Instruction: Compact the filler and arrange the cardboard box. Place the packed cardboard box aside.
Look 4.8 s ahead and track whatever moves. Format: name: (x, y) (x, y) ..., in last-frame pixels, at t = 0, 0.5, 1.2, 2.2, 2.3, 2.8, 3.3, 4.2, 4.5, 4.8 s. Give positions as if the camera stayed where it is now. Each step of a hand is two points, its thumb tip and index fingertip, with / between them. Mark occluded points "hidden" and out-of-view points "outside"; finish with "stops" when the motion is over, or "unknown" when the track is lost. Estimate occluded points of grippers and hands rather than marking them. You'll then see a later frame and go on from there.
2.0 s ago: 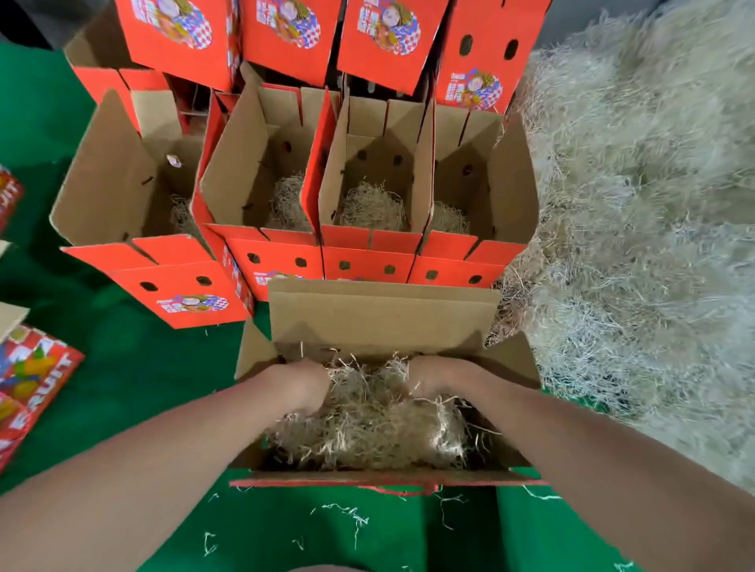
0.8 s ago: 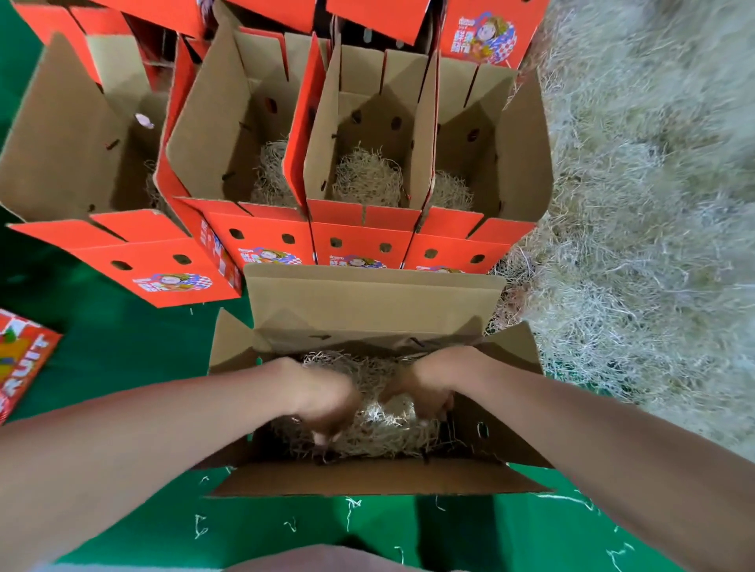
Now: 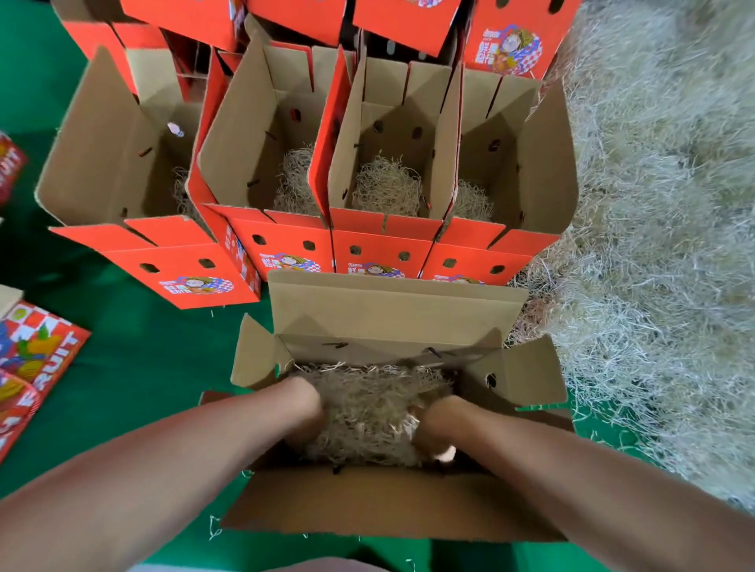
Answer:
red cardboard fruit box: (387, 401) (387, 401) (387, 401) (387, 401) (387, 401) (394, 414) (306, 385) outside outside outside
bunch of shredded paper filler: (368, 415) (383, 413) (372, 416) (376, 424) (378, 426) (399, 433) (321, 404) (581, 76) outside outside
right hand: (434, 439)/(426, 433) (446, 437)/(431, 422) (449, 417)/(431, 404) (426, 385)/(404, 376) (436, 353)/(423, 344) (482, 310)/(494, 301) (388, 338)/(400, 323) outside outside outside

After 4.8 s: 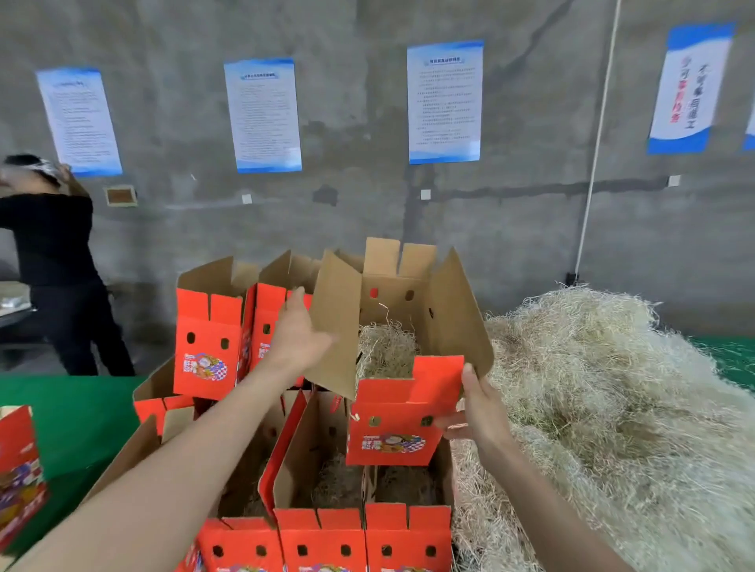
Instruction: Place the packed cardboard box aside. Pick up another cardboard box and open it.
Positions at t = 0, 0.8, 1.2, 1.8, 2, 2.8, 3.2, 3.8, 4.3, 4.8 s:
red cardboard fruit box: (401, 360) (406, 376) (405, 374) (411, 374) (428, 374) (419, 393) stops
bunch of shredded paper filler: (386, 351) hidden hidden hidden hidden (405, 391) stops
left hand: (336, 335)/(301, 290) (362, 352)/(369, 346) (414, 268)/(414, 268) (377, 314)/(374, 321) (388, 318)/(385, 333) (374, 367)/(371, 335) (167, 507)/(177, 466) outside outside outside
right hand: (460, 362)/(446, 377) (444, 363)/(484, 307) (446, 362)/(468, 306) (469, 345)/(459, 341) (486, 335)/(476, 334) (405, 378)/(418, 340) (292, 361)/(287, 348) outside outside outside

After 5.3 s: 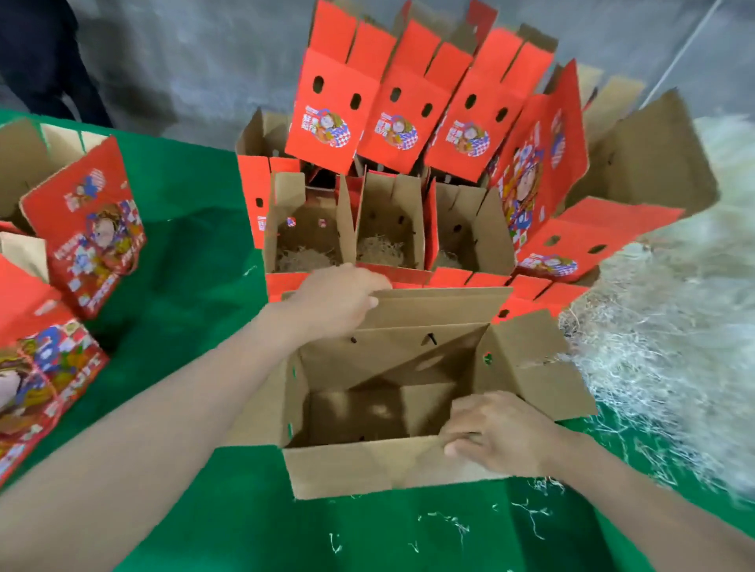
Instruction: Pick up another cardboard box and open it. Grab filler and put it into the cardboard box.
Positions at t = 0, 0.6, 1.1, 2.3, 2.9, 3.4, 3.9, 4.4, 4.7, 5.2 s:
red cardboard fruit box: (395, 395) (472, 427) (486, 424) (633, 370) hidden hidden hidden hidden hidden hidden
bunch of shredded paper filler: hidden hidden hidden hidden (722, 289) (714, 268) (713, 262) (747, 244) (702, 242) outside
left hand: (376, 293)/(392, 286) (444, 311)/(441, 311) (474, 304)/(461, 307) outside/(740, 267) (677, 289)/(680, 264) unknown
right hand: (445, 440)/(444, 444) (551, 469)/(558, 472) (561, 412)/(543, 387) (727, 365)/outside outside outside outside outside outside (738, 301)/(753, 246)

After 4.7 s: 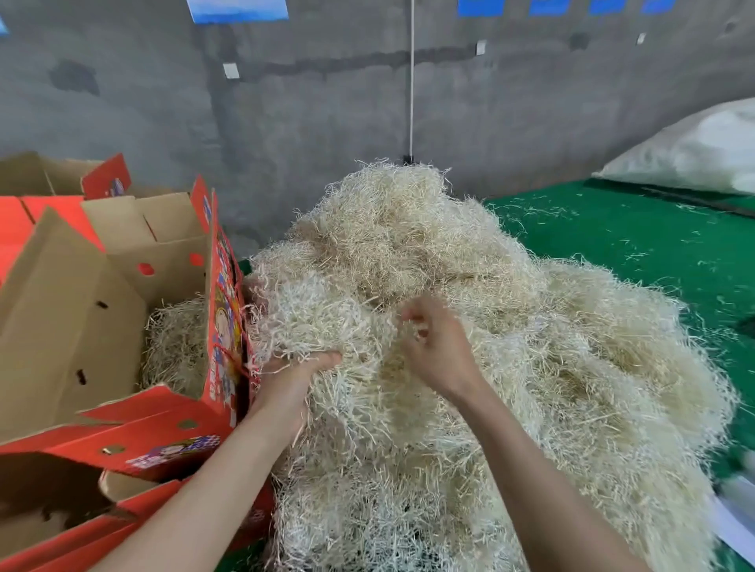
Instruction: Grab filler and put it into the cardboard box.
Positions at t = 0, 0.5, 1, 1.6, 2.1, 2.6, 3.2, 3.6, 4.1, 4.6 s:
bunch of shredded paper filler: (319, 342) (321, 305) (320, 315) (395, 367) (368, 345) (334, 312) (331, 309) (351, 312) (320, 279) (385, 338)
left hand: (348, 358)/(312, 347) (330, 296)/(318, 294) (297, 282)/(294, 274) (408, 414)/(365, 382) (359, 329)/(360, 331) (300, 259)/(311, 271) (314, 272)/(323, 270) (337, 266)/(346, 254) (321, 199)/(327, 211) (396, 376)/(358, 348)
right hand: (408, 337)/(396, 320) (353, 421)/(362, 328) (426, 397)/(422, 296) (445, 337)/(427, 294) (449, 348)/(421, 301) (431, 391)/(433, 361) (390, 320)/(379, 317) (437, 350)/(451, 344) (424, 249)/(416, 224) (422, 319)/(414, 317)

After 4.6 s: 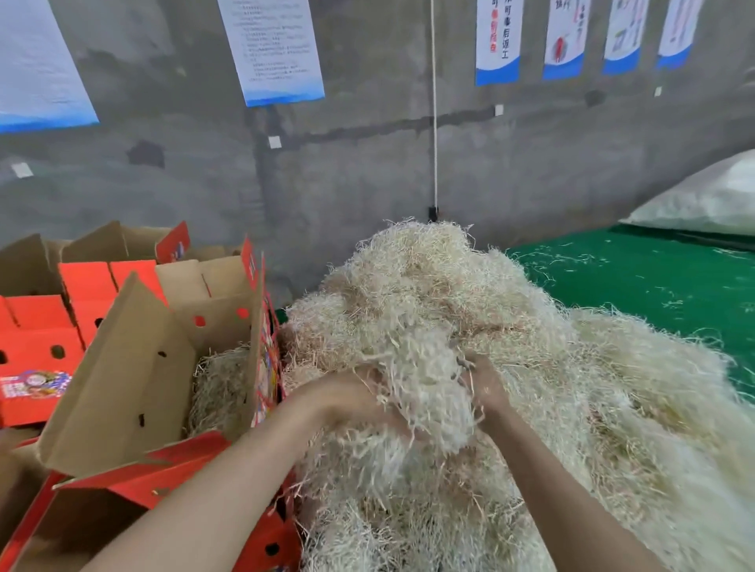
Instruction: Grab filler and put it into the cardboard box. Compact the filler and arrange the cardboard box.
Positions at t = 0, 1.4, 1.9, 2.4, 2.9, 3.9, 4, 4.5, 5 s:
bunch of shredded paper filler: (413, 389) (327, 300) outside outside outside outside outside outside outside
left hand: (423, 427)/(387, 398) (362, 296)/(353, 300) unknown
right hand: (448, 371)/(440, 369) (397, 325)/(386, 290) outside outside outside outside outside outside outside

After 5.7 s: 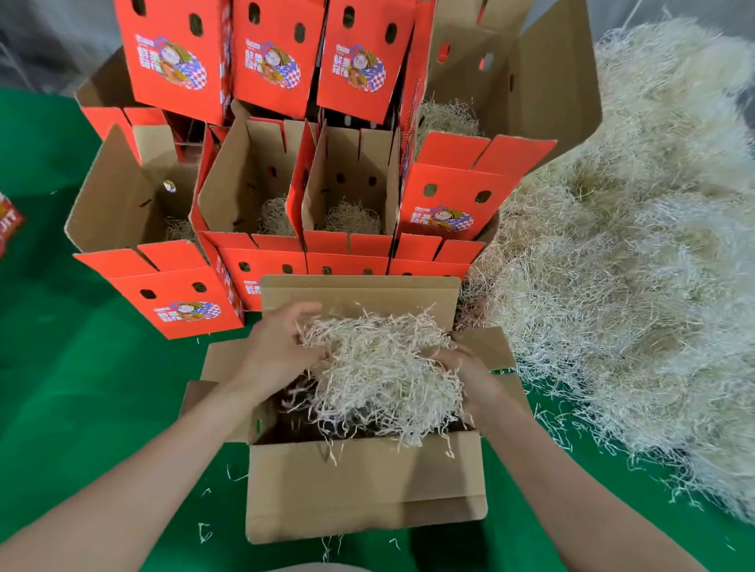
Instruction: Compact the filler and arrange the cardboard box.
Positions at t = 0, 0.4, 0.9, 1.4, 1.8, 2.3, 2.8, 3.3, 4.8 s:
bunch of shredded paper filler: (380, 375) (378, 387) (369, 371) (376, 372) (366, 380) (370, 366) (369, 369) (358, 368) (368, 372)
left hand: (326, 349)/(328, 311) (345, 341)/(353, 304) (333, 349)/(306, 326) (358, 378)/(350, 347) (358, 351)/(333, 335) (324, 357)/(291, 329) (323, 352)/(287, 331) (361, 364)/(338, 351) (380, 395)/(371, 361)
right hand: (413, 357)/(429, 344) (385, 369)/(383, 332) (405, 344)/(427, 323) (381, 342)/(386, 335) (362, 370)/(375, 339) (405, 334)/(435, 312) (407, 333)/(441, 316) (388, 390)/(385, 355) (373, 399)/(371, 359)

